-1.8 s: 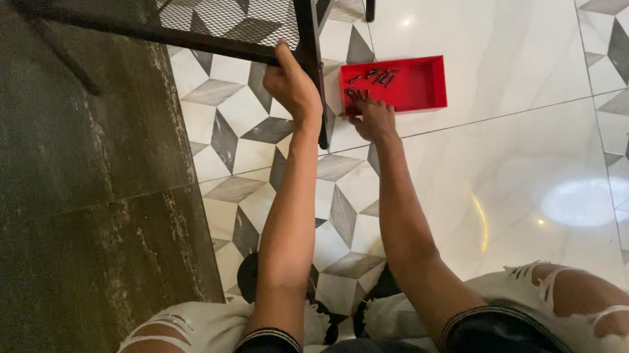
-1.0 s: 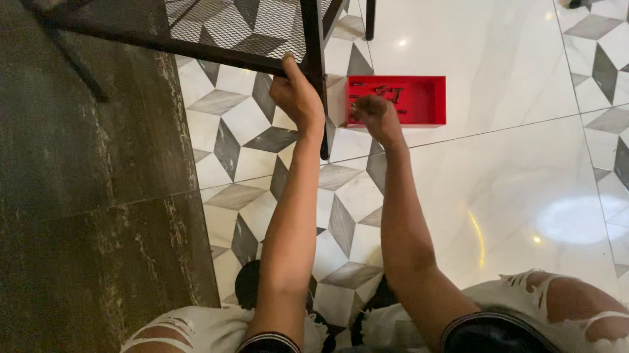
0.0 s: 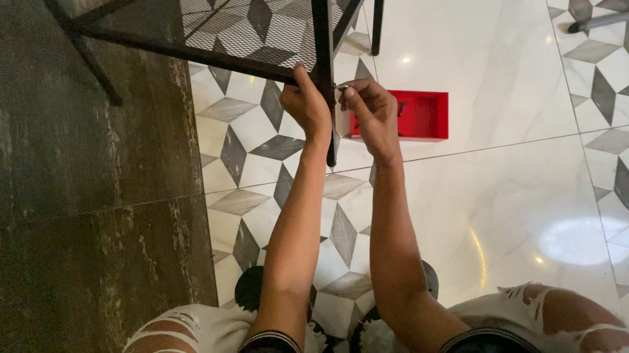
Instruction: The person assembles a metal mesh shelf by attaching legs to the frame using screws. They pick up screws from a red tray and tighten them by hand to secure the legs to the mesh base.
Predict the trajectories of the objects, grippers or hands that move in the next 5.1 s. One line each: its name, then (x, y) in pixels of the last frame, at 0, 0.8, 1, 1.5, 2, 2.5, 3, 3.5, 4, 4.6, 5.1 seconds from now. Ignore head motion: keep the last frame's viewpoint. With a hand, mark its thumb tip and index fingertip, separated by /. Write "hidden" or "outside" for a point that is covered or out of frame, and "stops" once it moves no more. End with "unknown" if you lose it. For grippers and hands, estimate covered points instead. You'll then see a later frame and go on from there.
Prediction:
silver hex key: (342, 88) (340, 90) (340, 89) (341, 88) (343, 88) (356, 70) (350, 94) (353, 95) (361, 72) (345, 106) (361, 75)
left hand: (298, 64)/(314, 86) (299, 64)/(314, 85) (300, 66)/(316, 84) (300, 65)/(315, 79) (301, 63)/(316, 80) (305, 63)/(322, 77) (308, 62)/(324, 75) (308, 60)/(322, 69) (310, 56)/(325, 74) (308, 56)/(323, 69) (311, 56)/(324, 56)
right hand: (349, 91)/(343, 91) (344, 97)/(343, 97) (344, 94)/(343, 93) (346, 93)/(343, 91) (353, 89)/(347, 91) (353, 81)/(368, 45) (350, 114)/(342, 102) (351, 111)/(362, 89) (364, 79)/(362, 68) (352, 119)/(343, 100) (361, 51)/(374, 39)

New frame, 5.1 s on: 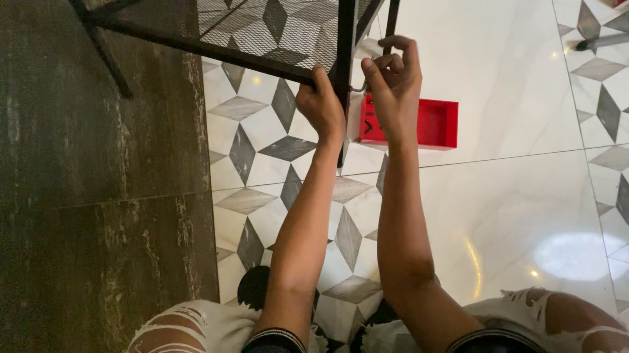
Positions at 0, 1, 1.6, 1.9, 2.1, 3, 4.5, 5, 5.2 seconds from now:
silver hex key: (365, 83) (356, 92) (362, 90) (362, 99) (360, 100) (369, 81) (366, 75) (366, 82) (362, 85)
left hand: (317, 65)/(328, 67) (317, 66)/(333, 77) (321, 67)/(332, 76) (322, 64)/(334, 82) (321, 63)/(334, 79) (321, 66)/(330, 68) (317, 61)/(329, 68) (317, 61)/(329, 78) (315, 61)/(326, 74)
right hand: (365, 61)/(377, 50) (346, 105)/(363, 105) (371, 77)/(363, 87) (363, 116)/(363, 105) (359, 120)/(370, 98) (374, 62)/(377, 57) (358, 93)/(369, 53) (353, 94)/(366, 72) (354, 93)/(366, 79)

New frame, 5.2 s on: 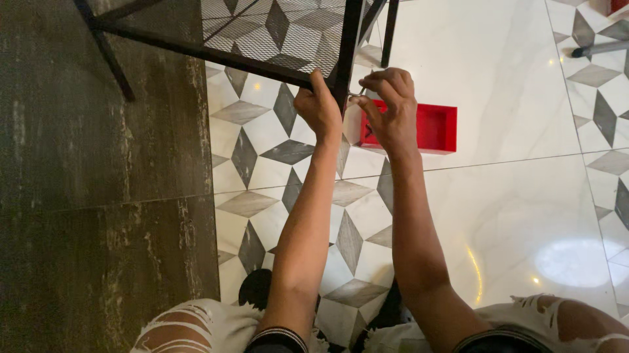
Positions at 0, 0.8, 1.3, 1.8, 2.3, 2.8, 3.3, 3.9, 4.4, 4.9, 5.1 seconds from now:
black metal mesh shelf: (258, 37) (258, 30) (253, 27) (253, 23) (255, 18) (257, 16) (255, 13) (258, 14) (256, 24) stops
silver hex key: (362, 91) (352, 95) (351, 100) (350, 104) (352, 106) (353, 101) (350, 93) (352, 91) (348, 114) (353, 113) (355, 110)
left hand: (315, 69)/(326, 82) (314, 65)/(330, 76) (311, 65)/(321, 71) (310, 59)/(324, 70) (313, 52)/(331, 73) (315, 47)/(333, 57) (309, 40)/(328, 52) (311, 39)/(328, 65) (310, 62)/(326, 82) (307, 66)/(317, 97) (308, 67)/(321, 95)
right hand: (354, 99)/(365, 86) (352, 94)/(354, 107) (351, 91)/(350, 110) (351, 121)/(352, 84) (352, 119)/(357, 82) (343, 106)/(355, 73) (349, 105)/(349, 76) (349, 95)/(351, 73) (354, 113)/(350, 90) (354, 116)/(350, 101) (360, 114)/(357, 99)

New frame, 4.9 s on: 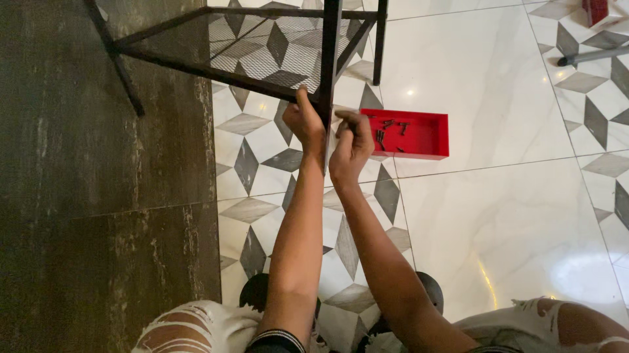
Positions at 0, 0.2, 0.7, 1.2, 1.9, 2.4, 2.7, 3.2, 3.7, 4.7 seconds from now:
red plastic tray: (403, 133) (403, 133) (403, 133) (403, 133) (403, 133) (403, 133) (403, 133) (408, 117) (401, 123) (439, 17)
silver hex key: (341, 120) (344, 118) hidden hidden hidden hidden hidden (398, 129) (378, 143) (378, 143)
left hand: (300, 84)/(311, 111) (300, 85)/(315, 109) (304, 84)/(294, 94) (311, 81)/(320, 93) (304, 77)/(296, 71) (402, 107)/(395, 83) (401, 121)/(403, 100) (385, 153)/(378, 129) (385, 154)/(378, 130) (430, 53)/(416, 6)
right hand: (344, 124)/(339, 111) (350, 123)/(346, 110) (351, 116)/(343, 107) (350, 112)/(339, 107) (360, 113)/(348, 104) (390, 107)/(376, 106) (401, 113)/(403, 109) (398, 130)/(402, 131) (404, 131)/(405, 129) (450, 26)/(465, 6)

